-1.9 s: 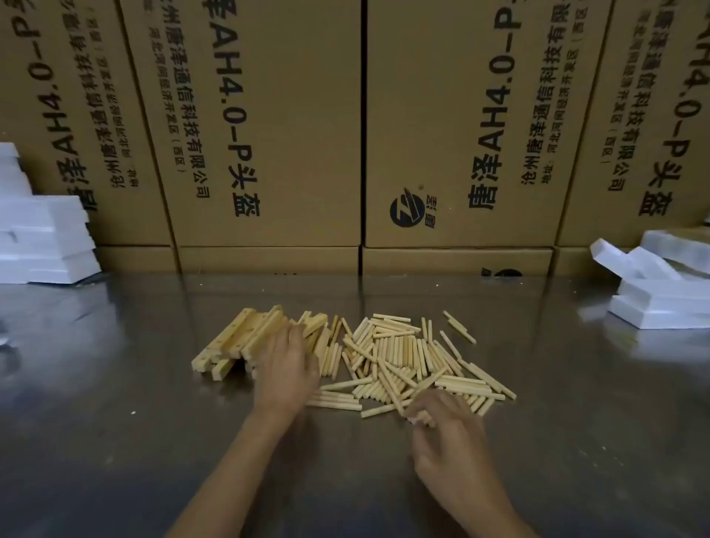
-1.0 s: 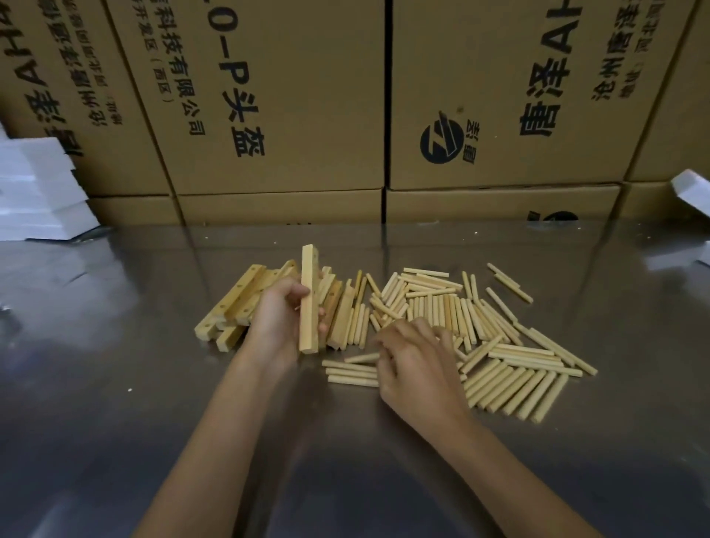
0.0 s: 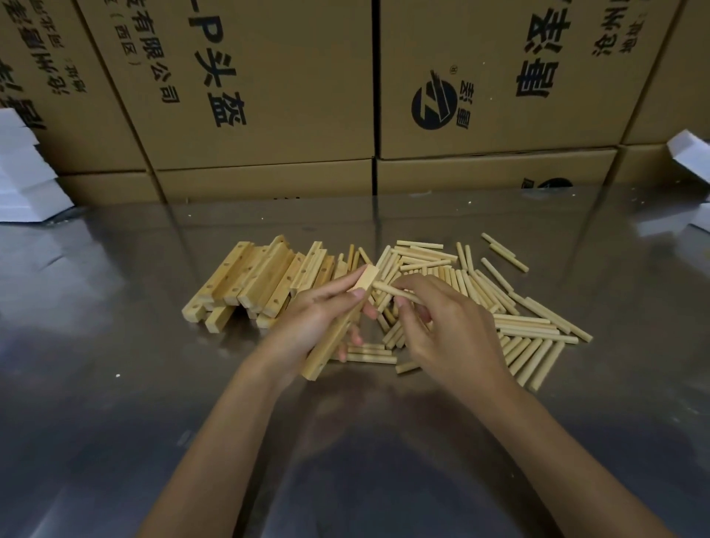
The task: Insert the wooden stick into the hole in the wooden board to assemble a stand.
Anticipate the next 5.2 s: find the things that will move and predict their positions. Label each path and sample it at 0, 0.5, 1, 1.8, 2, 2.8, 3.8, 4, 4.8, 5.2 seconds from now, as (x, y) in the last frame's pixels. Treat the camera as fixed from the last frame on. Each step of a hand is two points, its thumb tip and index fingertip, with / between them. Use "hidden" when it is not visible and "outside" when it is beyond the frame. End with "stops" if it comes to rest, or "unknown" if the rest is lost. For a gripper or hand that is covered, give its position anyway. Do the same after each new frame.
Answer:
wooden board with three holes: (341, 323) (347, 324) (355, 349) (296, 315) (302, 317) (373, 351) (341, 329) (295, 313) (339, 330) (353, 344)
round wooden stick: (399, 293) (400, 298) (427, 311) (310, 249) (316, 249) (401, 271) (354, 250) (298, 235) (343, 252) (366, 260)
round wooden stick: (367, 358) (367, 358) (360, 361) (352, 364) (362, 325) (383, 303) (345, 282) (294, 264) (337, 283) (360, 286)
round wooden stick: hidden hidden hidden hidden hidden hidden hidden (353, 342) (375, 307) (357, 325)
left hand: (365, 291)/(375, 266) (373, 297)/(386, 269) (379, 313)/(394, 324) (309, 288)/(332, 291) (313, 289)/(335, 292) (384, 311)/(406, 328) (342, 296)/(364, 294) (297, 284)/(316, 279) (338, 303)/(359, 297) (353, 300)/(386, 311)
right hand: (399, 303)/(390, 289) (408, 288)/(390, 310) (399, 307)/(405, 309) (361, 364)/(363, 359) (376, 330)/(378, 331) (383, 296)/(386, 311) (398, 290)/(391, 291) (384, 335)/(375, 333) (391, 300)/(391, 291) (357, 319)/(348, 320)

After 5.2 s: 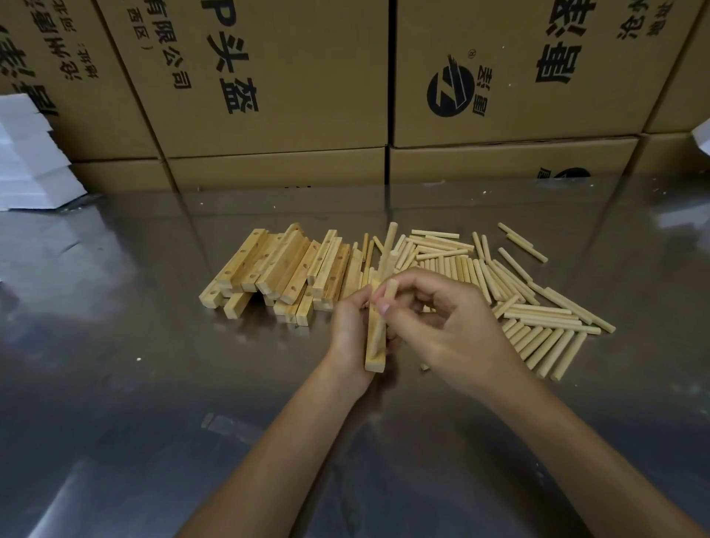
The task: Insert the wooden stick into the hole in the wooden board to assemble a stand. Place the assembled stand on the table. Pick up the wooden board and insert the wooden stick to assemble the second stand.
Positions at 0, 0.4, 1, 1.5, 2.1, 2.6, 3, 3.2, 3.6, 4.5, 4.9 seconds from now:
wooden board with three holes: (376, 331) (374, 331) (370, 326) (370, 301) (598, 261) (597, 273) (604, 276) stops
round wooden stick: (388, 246) (387, 248) (374, 248) (355, 234) (605, 209) (591, 224) stops
round wooden stick: (385, 272) (382, 281) (373, 278) (372, 255) (621, 228) (610, 242) stops
round wooden stick: (384, 311) (384, 312) (376, 318) (391, 282) (644, 249) (631, 264) (638, 265) stops
wooden board with three holes: hidden hidden hidden hidden hidden hidden (355, 277) (355, 277) (355, 277) (353, 282) (354, 259)
left hand: (372, 288)/(407, 298) (371, 291)/(402, 310) (362, 296)/(393, 317) (350, 277)/(380, 280) (374, 282)/(387, 272) (377, 286)/(394, 280) (338, 286)/(341, 261) (326, 288)/(311, 283) (324, 288)/(316, 289) (357, 303)/(335, 294) (351, 277)/(331, 289)
right hand: (382, 305)/(374, 306) (375, 321)/(373, 327) (362, 329)/(367, 331) (367, 337)/(402, 354) (603, 275)/(617, 291) (601, 290)/(625, 303) (597, 260)/(685, 231) (499, 266)/(531, 233) (420, 325)/(420, 302) (425, 324)/(417, 309) (428, 321)/(421, 307)

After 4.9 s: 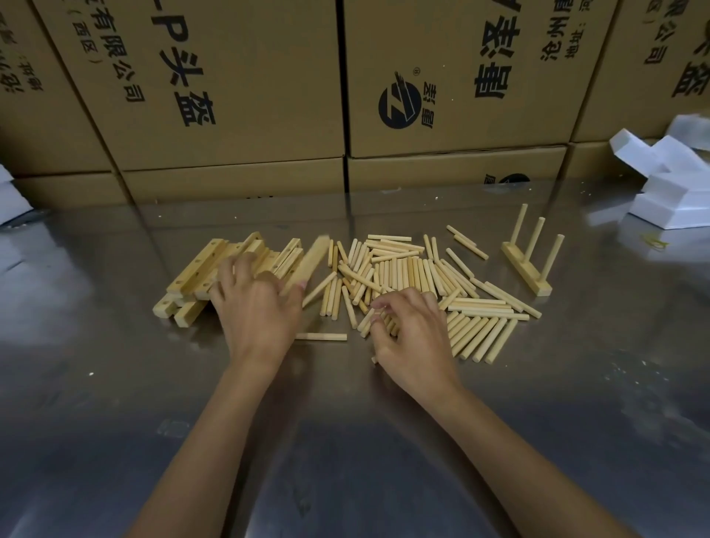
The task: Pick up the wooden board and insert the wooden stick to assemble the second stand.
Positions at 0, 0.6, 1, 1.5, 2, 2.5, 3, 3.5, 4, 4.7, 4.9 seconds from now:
wooden board with three holes: (307, 264) (390, 300) (312, 315) (325, 339) (322, 336) (339, 340) (338, 347) (341, 347) (342, 339) (301, 316) (315, 324)
round wooden stick: hidden hidden (395, 347) (387, 283) (382, 283) (399, 289) (394, 314) (397, 318) (398, 308) (337, 254) (359, 265)
round wooden stick: hidden hidden hidden hidden hidden hidden hidden hidden hidden (379, 310) (362, 323)
left hand: (304, 281)/(287, 293) (359, 265)/(384, 292) (307, 262)/(333, 287) (347, 290)/(364, 298) (345, 285)/(365, 284) (361, 290)/(384, 285) (364, 290)/(381, 274) (373, 295)/(391, 279) (371, 290)/(387, 270) (309, 271)/(323, 283) (323, 272)/(335, 290)
right hand: (376, 317)/(370, 305) (380, 283)/(366, 303) (386, 338)/(375, 332) (405, 273)/(413, 273) (402, 285)/(405, 277) (400, 281)/(396, 281) (387, 316)/(383, 327) (385, 316)/(373, 330) (390, 290)/(374, 318) (381, 320)/(389, 325) (362, 328)/(350, 317)

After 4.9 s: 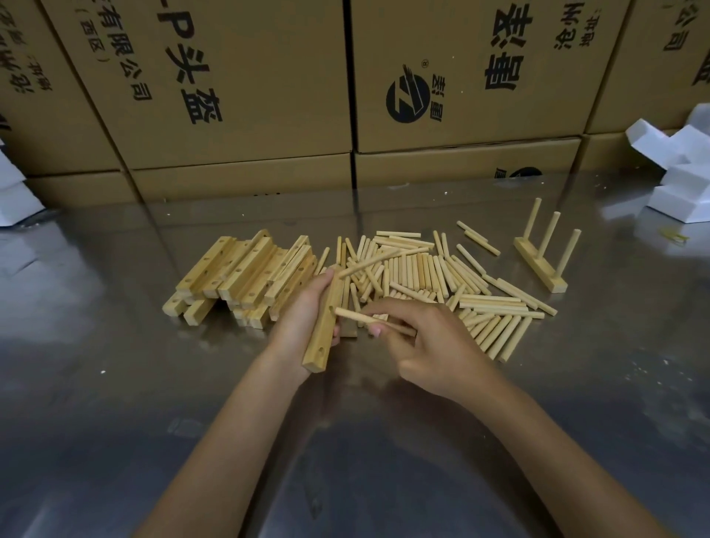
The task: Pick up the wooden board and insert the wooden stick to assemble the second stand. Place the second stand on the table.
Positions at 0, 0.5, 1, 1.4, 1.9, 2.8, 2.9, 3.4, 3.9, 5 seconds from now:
wooden board with three holes: (325, 322) (336, 333) (338, 338) (340, 339) (346, 334) (344, 329) (339, 326) (323, 321) (327, 326) (343, 299)
round wooden stick: (369, 262) (387, 281) (391, 289) (393, 293) (394, 285) (383, 273) (374, 267) (347, 258) (353, 264) (323, 237)
round wooden stick: (373, 321) (377, 323) (380, 326) (381, 330) (389, 323) (386, 305) (377, 299) (355, 285) (361, 297) (353, 254)
round wooden stick: hidden hidden hidden hidden hidden (448, 305) (433, 299) (369, 336) (369, 344) (391, 281)
round wooden stick: hidden (518, 375) (561, 431) (577, 450) (575, 442) (557, 454) (558, 451) (564, 435) (564, 433) (570, 443)
left hand: (332, 269)/(345, 287) (342, 266)/(352, 270) (350, 274)/(360, 281) (353, 277)/(363, 284) (350, 274)/(362, 277) (340, 276)/(355, 283) (333, 276)/(350, 283) (310, 271)/(325, 282) (307, 272)/(321, 271) (305, 264)/(315, 267)
right hand: (373, 326)/(360, 315) (380, 324)/(364, 321) (378, 326)/(370, 336) (374, 319)/(371, 340) (378, 311)/(371, 321) (444, 292)/(444, 308) (438, 288)/(436, 297) (364, 337)/(346, 336) (355, 348)/(347, 348) (356, 323)/(363, 331)

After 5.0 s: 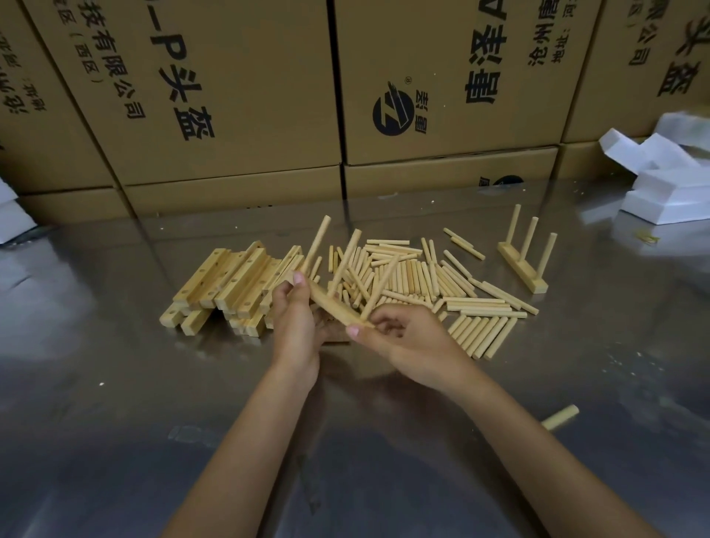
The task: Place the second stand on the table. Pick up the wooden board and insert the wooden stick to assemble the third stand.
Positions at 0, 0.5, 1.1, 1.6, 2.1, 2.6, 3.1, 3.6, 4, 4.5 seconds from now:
wooden board with three holes: (335, 305) (516, 270) (511, 274) stops
round wooden stick: (315, 246) (512, 223) (502, 231) stops
round wooden stick: (344, 262) (528, 238) hidden hidden hidden hidden hidden hidden hidden hidden
round wooden stick: (380, 286) (546, 256) (541, 268) stops
round wooden stick: (545, 427) (543, 431) (565, 448) (546, 444) (544, 475) stops
wooden board with three holes: hidden hidden hidden hidden hidden (353, 299) (341, 298) (323, 321) (321, 326) (331, 333)
round wooden stick: hidden hidden hidden hidden hidden (403, 298) (403, 298) (403, 299) (391, 286) (377, 291)
left hand: (298, 273)/(308, 275) (349, 286)/(343, 277) (299, 300)/(295, 281) (291, 310)/(276, 302) (292, 299)/(288, 297) (360, 308)/(347, 280) (360, 303)/(354, 288) (330, 288)/(335, 286) (319, 284)/(337, 281) (344, 289)/(353, 275)
right hand: (348, 327)/(355, 334) (522, 278)/(543, 285) (522, 290)/(537, 298) (488, 296)/(488, 313) (434, 312)/(442, 329) (419, 314)/(431, 331) (407, 315)/(420, 334) (421, 294)/(423, 287) (398, 291)/(386, 283) (374, 295)/(366, 287)

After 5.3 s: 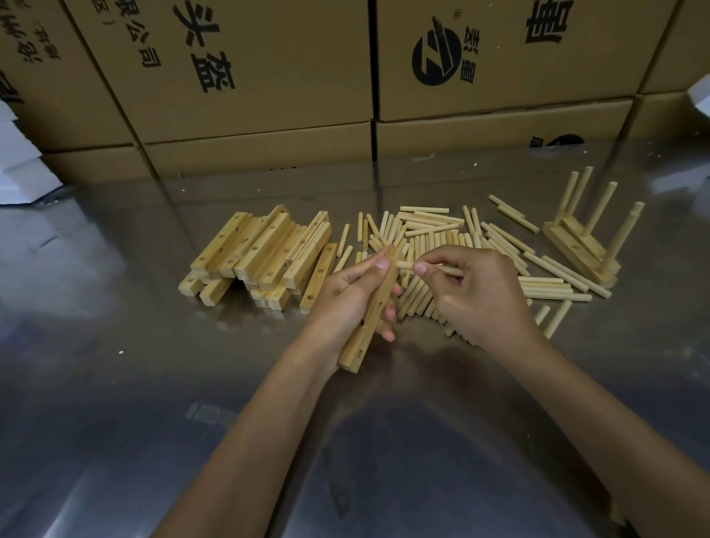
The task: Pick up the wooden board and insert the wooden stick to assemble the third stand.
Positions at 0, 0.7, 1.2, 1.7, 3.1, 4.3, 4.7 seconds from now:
round wooden stick: (616, 511) (635, 426) (627, 426) stops
wooden board with three holes: (369, 311) (314, 297) (323, 298) (358, 304) (319, 292) (327, 294) (329, 293)
round wooden stick: (430, 268) (360, 242) (367, 238) (406, 242) (350, 228) (348, 224) (344, 221)
round wooden stick: hidden (405, 305) (397, 303) (401, 302) (353, 261) (356, 256) (356, 254)
round wooden stick: hidden hidden hidden hidden (402, 311) (371, 293) (372, 294)
left hand: (386, 263)/(396, 244) (317, 251)/(324, 243) (328, 255)/(347, 267) (360, 258)/(374, 256) (320, 251)/(332, 253) (321, 254)/(335, 255) (313, 252)/(327, 245)
right hand: (418, 264)/(410, 270) (405, 321)/(392, 313) (402, 283)/(398, 285) (383, 303)/(370, 290) (399, 321)/(387, 315) (382, 285)/(375, 282) (375, 290)/(376, 287)

